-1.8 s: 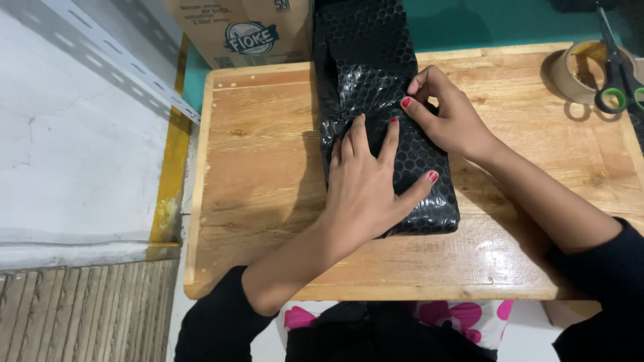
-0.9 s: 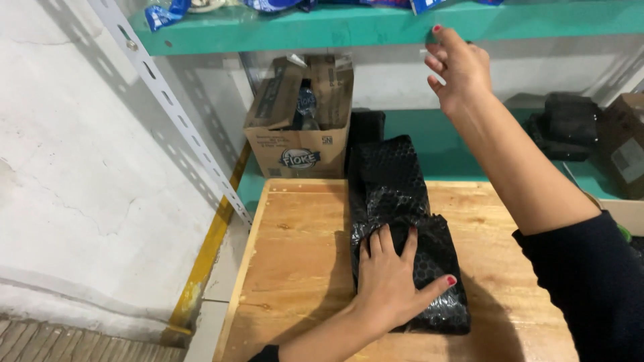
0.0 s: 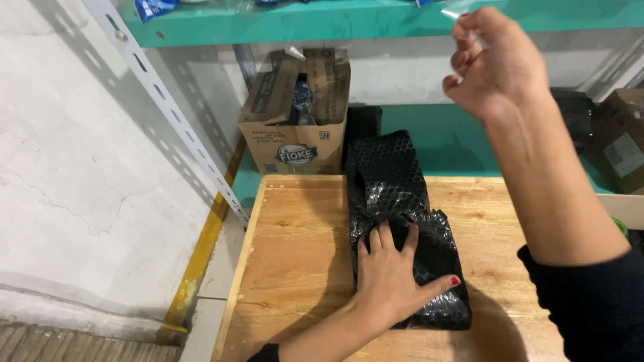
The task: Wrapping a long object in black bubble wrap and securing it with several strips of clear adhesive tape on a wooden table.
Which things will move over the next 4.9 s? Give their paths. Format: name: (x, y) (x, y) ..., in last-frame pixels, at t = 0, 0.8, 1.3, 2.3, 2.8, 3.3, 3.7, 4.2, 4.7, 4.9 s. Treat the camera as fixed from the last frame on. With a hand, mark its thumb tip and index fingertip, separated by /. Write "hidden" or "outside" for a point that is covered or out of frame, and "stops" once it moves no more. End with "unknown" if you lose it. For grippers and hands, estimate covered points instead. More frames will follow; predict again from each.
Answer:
clear tape strip: (455, 16) (392, 214) (391, 216) (388, 218) (393, 218) (395, 216) (392, 212) stops
left hand: (457, 279)/(411, 223) (459, 288)/(411, 231) (456, 286)/(410, 232) (456, 291)/(411, 231) stops
right hand: (464, 23)/(473, 27) (393, 213)/(406, 220) (391, 215)/(402, 218) (390, 217)/(403, 218) (392, 218)/(407, 202) (419, 223)/(426, 190) (414, 260)/(395, 211) (440, 256)/(414, 205) (440, 262)/(412, 207) (445, 254)/(418, 200)

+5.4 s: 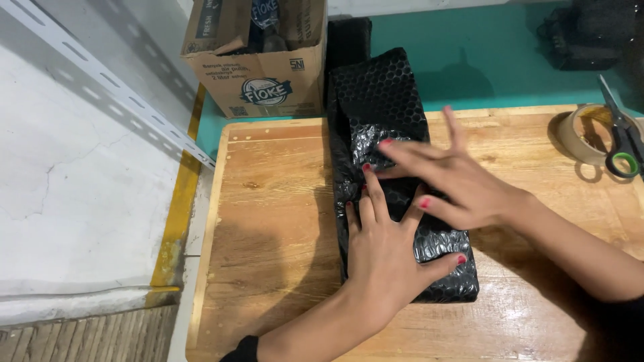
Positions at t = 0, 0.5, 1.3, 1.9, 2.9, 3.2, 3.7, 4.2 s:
left hand: (461, 256)/(420, 195) (462, 257)/(419, 189) (458, 255)/(419, 188) (461, 258)/(422, 190) (451, 245)/(413, 181) (385, 188)/(359, 151) (346, 169)/(322, 145) (340, 177)/(331, 172)
right hand: (419, 202)/(383, 146) (414, 203)/(375, 148) (423, 234)/(381, 168) (448, 226)/(410, 158) (476, 193)/(436, 141) (442, 220)/(409, 171) (441, 178)/(446, 133) (446, 163)/(435, 150)

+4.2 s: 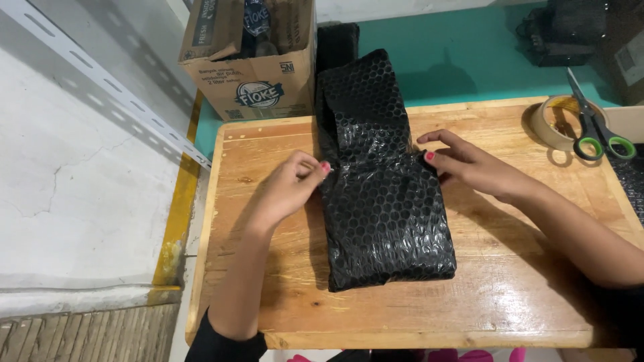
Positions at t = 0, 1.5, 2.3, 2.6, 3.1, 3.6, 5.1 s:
black bubble-wrapped package: (376, 169) (379, 174) (464, 215) (401, 233) (392, 227) (390, 222) (376, 181)
left hand: (327, 171)/(319, 168) (346, 114)/(304, 98) (333, 248)/(393, 232) (304, 171)/(330, 156) (338, 283)/(359, 267) (342, 256)/(380, 254) (334, 237)/(353, 215)
right hand: (425, 155)/(416, 144) (374, 134)/(378, 115) (507, 260)/(527, 236) outside/(527, 322) (464, 262)/(448, 227) (422, 256)/(397, 250) (412, 226)/(398, 213)

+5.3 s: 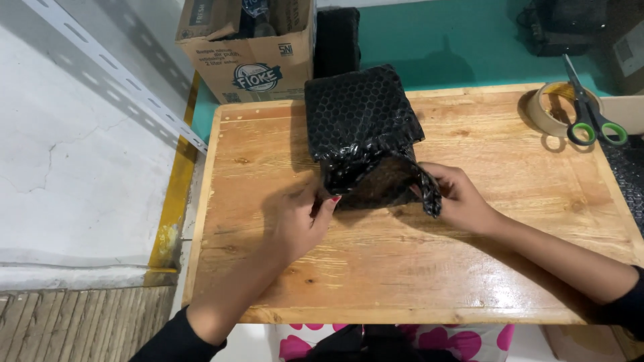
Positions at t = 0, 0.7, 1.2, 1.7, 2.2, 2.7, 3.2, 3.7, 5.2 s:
left hand: (331, 203)/(324, 202) (335, 187)/(332, 174) (324, 158)/(318, 175) (321, 140)/(313, 151) (325, 134)/(342, 109) (345, 109)/(334, 113) (347, 107)/(343, 114) (302, 114)/(296, 123) (350, 141)/(357, 118)
right hand: (404, 185)/(398, 187) (413, 158)/(408, 147) (406, 144)/(411, 144) (406, 123)/(409, 129) (405, 122)/(391, 107) (416, 110)/(405, 112) (363, 113)/(358, 99) (356, 111)/(358, 111) (358, 113)/(361, 111)

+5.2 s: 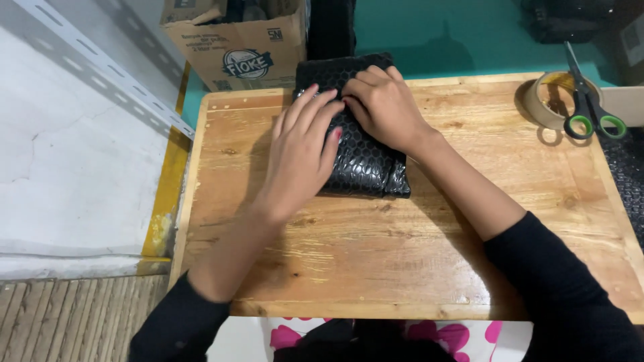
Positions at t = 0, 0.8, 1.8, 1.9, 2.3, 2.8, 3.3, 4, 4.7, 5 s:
left hand: (336, 131)/(343, 106) (332, 95)/(336, 97) (381, 138)/(360, 103) (380, 140)/(361, 101) (395, 148)/(363, 109) (396, 151)/(361, 109) (404, 150)/(364, 102) (422, 162)/(371, 100) (396, 123)/(348, 95) (388, 119)/(349, 99)
right hand: (348, 101)/(351, 98) (349, 95)/(347, 93) (383, 68)/(382, 55) (402, 88)/(408, 98) (392, 200)/(416, 196) (398, 200)/(421, 205) (405, 179)/(417, 197) (400, 56)/(390, 51) outside outside

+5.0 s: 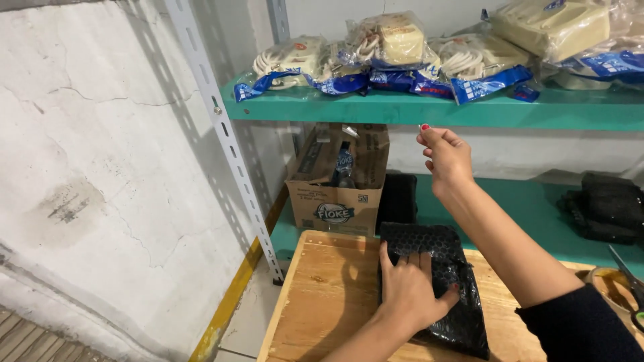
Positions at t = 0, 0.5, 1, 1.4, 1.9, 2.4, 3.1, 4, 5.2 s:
clear tape strip: (423, 127) (428, 122) (439, 133) (421, 248) (412, 256) (416, 256) (421, 257) (419, 255) (411, 258)
left hand: (459, 285)/(422, 262) (423, 277)/(419, 262) (411, 274)/(420, 260) (395, 263)/(404, 249) (407, 258)/(403, 239) (418, 263)/(399, 229) (405, 263)/(399, 226) (414, 254)/(392, 227) (404, 257)/(394, 228)
right hand: (423, 130)/(426, 135) (430, 127)/(435, 131) (437, 136)/(444, 141) (425, 249)/(424, 252) (417, 256)/(420, 263) (416, 256)/(418, 262) (416, 259)/(419, 263) (416, 259)/(421, 265) (413, 260)/(433, 254)

